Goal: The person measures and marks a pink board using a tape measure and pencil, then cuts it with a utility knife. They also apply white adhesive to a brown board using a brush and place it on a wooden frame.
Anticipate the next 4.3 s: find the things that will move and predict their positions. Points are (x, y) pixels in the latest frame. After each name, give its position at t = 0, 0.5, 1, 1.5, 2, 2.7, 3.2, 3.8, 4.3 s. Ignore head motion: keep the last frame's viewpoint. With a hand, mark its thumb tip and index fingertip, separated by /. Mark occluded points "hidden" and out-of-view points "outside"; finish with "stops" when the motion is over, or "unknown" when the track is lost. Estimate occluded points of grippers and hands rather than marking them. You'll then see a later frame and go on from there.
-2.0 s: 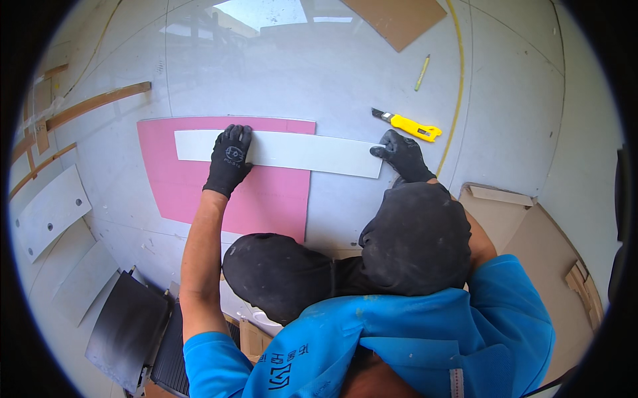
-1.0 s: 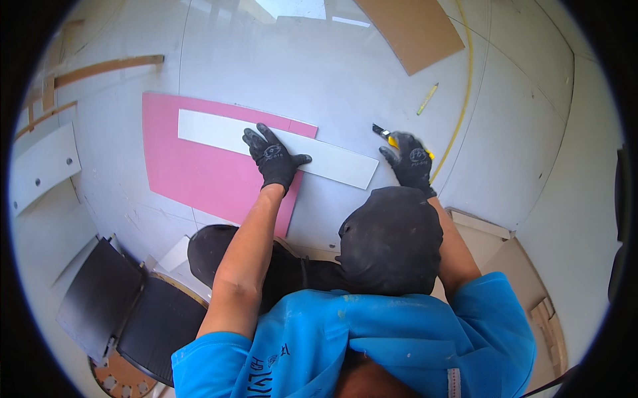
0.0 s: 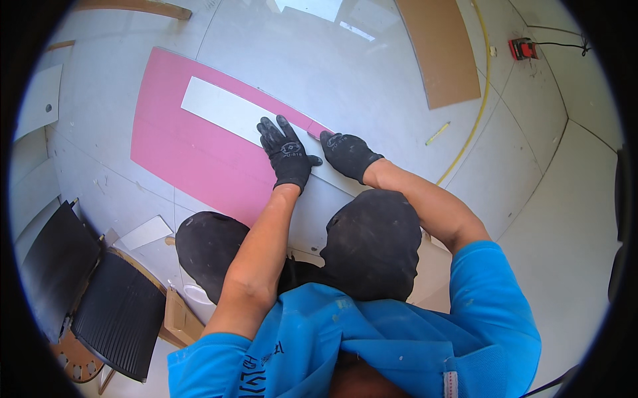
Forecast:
pink board with brown back: (214, 147) (214, 147) (214, 147) (214, 147) (214, 147) (214, 147) (214, 147) (214, 147) (237, 128)
long white strip: (274, 131) (277, 136) (270, 129) (277, 141) (319, 164) hidden hidden (426, 347) (426, 347)
yellow utility knife: (323, 138) (360, 154) (321, 139) (334, 145) (345, 150) (461, 161) hidden hidden (422, 175)
wooden-handled hand saw: (170, 241) (170, 241) (170, 241) (170, 241) (170, 241) (170, 241) (199, 247) (183, 211) (495, 253)
left hand: (319, 157)/(276, 117) (319, 155)/(277, 115) (320, 156)/(278, 117) (316, 156)/(275, 115) (276, 132)/(271, 129) (189, 151)/(179, 140) (218, 241)/(205, 243) (209, 207)/(198, 192) (272, 113)/(268, 73)
right hand: (329, 147)/(330, 142) (363, 164)/(363, 150) (328, 145)/(328, 141) (391, 180)/(395, 170) (351, 166)/(356, 145) (452, 177)/(455, 173) (388, 79)/(390, 62) (225, 170)/(207, 161) (474, 251)/(480, 250)

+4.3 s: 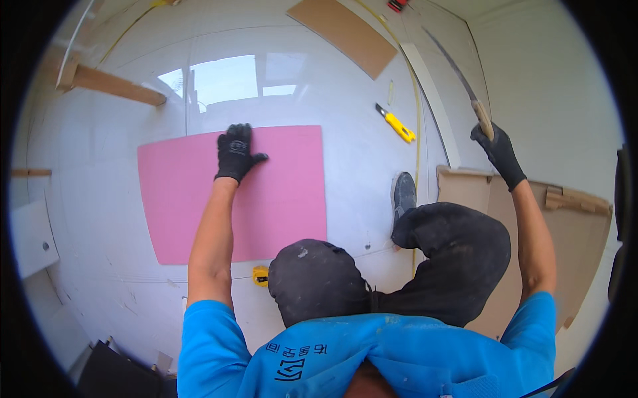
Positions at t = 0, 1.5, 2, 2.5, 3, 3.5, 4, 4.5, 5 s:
pink board with brown back: (237, 194) (185, 216) (194, 218) (168, 236) stops
wooden-handled hand saw: (467, 88) (258, 153) (251, 159) (277, 185) (265, 165) (278, 175) (279, 175) (282, 176) (337, 204)
left hand: (263, 155)/(243, 126) (182, 144)/(173, 120) (189, 145)/(181, 120) (192, 148)/(187, 125) (193, 144)/(179, 132) stops
right hand: (470, 129)/(473, 129) (312, 215)/(311, 161) (313, 229)/(308, 181) (336, 242)/(334, 196) (324, 229)/(321, 179) (336, 239)/(334, 195) (335, 241)/(332, 197) (332, 237)/(334, 190) (385, 260)/(399, 221)

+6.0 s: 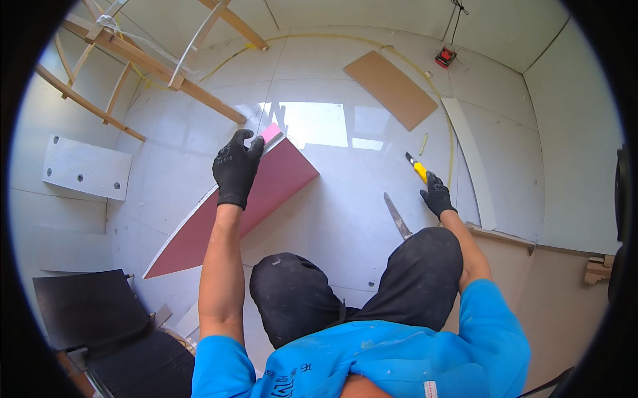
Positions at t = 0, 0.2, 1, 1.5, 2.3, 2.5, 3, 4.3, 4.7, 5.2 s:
pink board with brown back: (246, 204) (248, 207) (250, 211) (250, 215) (254, 218) (254, 219) (259, 221) (197, 227) (200, 234) (202, 236)
yellow utility knife: (420, 170) (418, 174) (335, 194) (331, 198) (327, 204) (327, 204) (326, 217) (390, 168) (377, 169) (384, 181)
small pink board offcut: (271, 133) (267, 144) (304, 162) (309, 162) (311, 166) (312, 166) (315, 172) (322, 150) stops
left hand: (261, 140)/(250, 138) (269, 152)/(255, 139) (257, 211)/(250, 208) (259, 213)/(252, 209) (263, 217)/(255, 211) (264, 217)/(255, 212) (266, 222)/(257, 218) (167, 204)/(159, 213) (168, 209)/(166, 217) (168, 198)/(167, 209)
right hand: (422, 193)/(429, 172) (424, 192)/(428, 177) (337, 188)/(332, 191) (335, 192)/(329, 196) (327, 202)/(324, 201) (327, 203)/(325, 202) (320, 222)/(320, 220) (386, 167)/(383, 165) (377, 174)/(373, 169) (388, 188)/(388, 184)

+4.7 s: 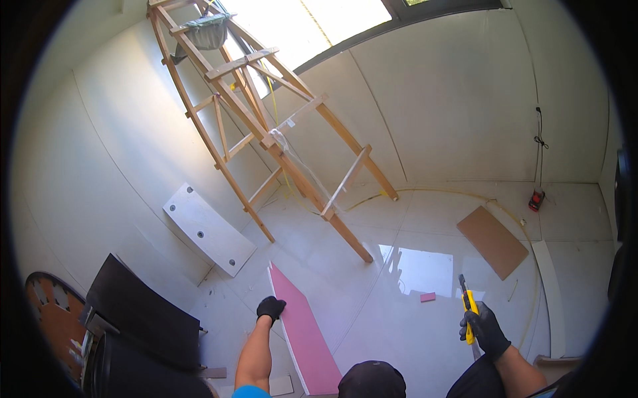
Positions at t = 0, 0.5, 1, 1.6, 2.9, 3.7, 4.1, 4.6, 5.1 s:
pink board with brown back: (302, 333) (304, 335) (326, 330) (323, 331) (353, 332) (348, 330) (351, 331) (349, 315) (372, 297)
yellow utility knife: (469, 308) (472, 319) (522, 337) (508, 341) (508, 341) (508, 341) (510, 336) (513, 330) (495, 365)
left hand: (285, 303)/(278, 307) (290, 295)/(283, 302) (307, 273)/(297, 271) (311, 273)/(302, 272) (326, 330)/(307, 332) (322, 376)/(323, 381) (315, 365)/(327, 366) (299, 332)/(313, 336) (344, 319)/(355, 326)
right hand: (468, 312)/(466, 309) (475, 324)/(475, 322) (522, 342)/(523, 344) (515, 349)/(524, 335) (513, 341)/(513, 340) (395, 362)/(410, 346) (440, 327)/(445, 330) (510, 350)/(518, 341) (471, 388)/(472, 383)

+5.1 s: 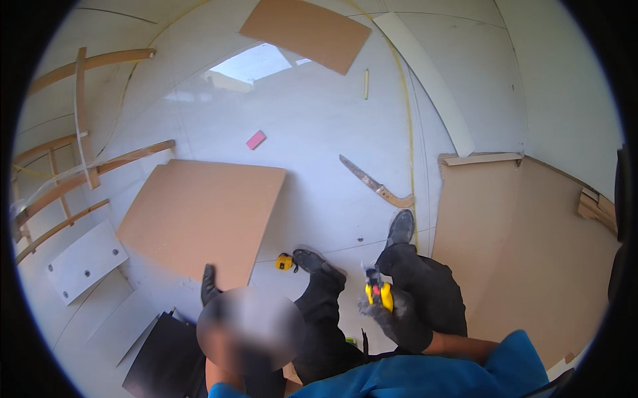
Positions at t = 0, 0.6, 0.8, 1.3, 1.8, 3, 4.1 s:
pink board with brown back: (204, 217) (180, 246) (192, 302) (210, 392) hidden (154, 378) outside
yellow utility knife: (377, 289) (367, 287) (403, 349) hidden hidden hidden hidden
left hand: (208, 266)/(220, 256) (167, 293)/(173, 283) (186, 349)/(190, 341) (174, 384)/(173, 373) (74, 365)/(71, 356) outside/(172, 386) outside
right hand: (364, 309)/(364, 288) (369, 273)/(360, 268) (416, 299)/(400, 310) (185, 319)/(240, 338) unknown

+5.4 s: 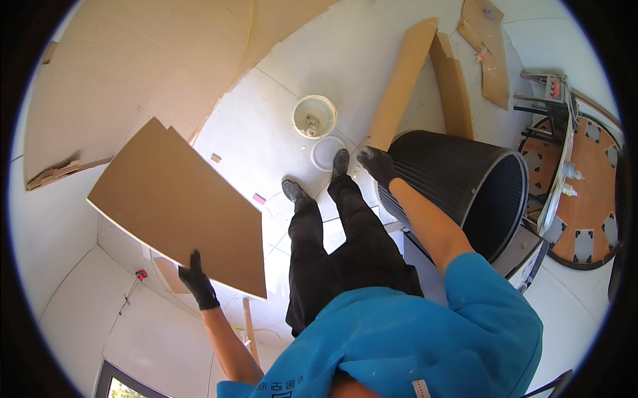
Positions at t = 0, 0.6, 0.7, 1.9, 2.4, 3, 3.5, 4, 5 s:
pink board with brown back: (179, 207) (248, 247) (248, 246) (232, 176) (233, 153) (212, 149) (179, 164) (170, 178) (184, 174)
adhesive brush: (312, 124) (309, 122) (310, 121) (328, 116) (285, 87) (194, 56) (111, 154) (171, 162) (217, 156)
left hand: (194, 251)/(190, 246) (250, 288)/(245, 285) (252, 289)/(246, 286) (232, 220)/(228, 218) (222, 203)/(223, 202) (207, 206)/(210, 201) (178, 217)/(182, 210) (167, 227)/(167, 217) (168, 223)/(166, 213)
right hand: (357, 159)/(360, 156) (307, 133)/(317, 134) (309, 136)/(318, 134) (348, 126)/(346, 124) (321, 87)/(313, 86) (236, 65)/(218, 53) (159, 144)/(124, 129) (222, 128)/(214, 123) (261, 165)/(240, 163)

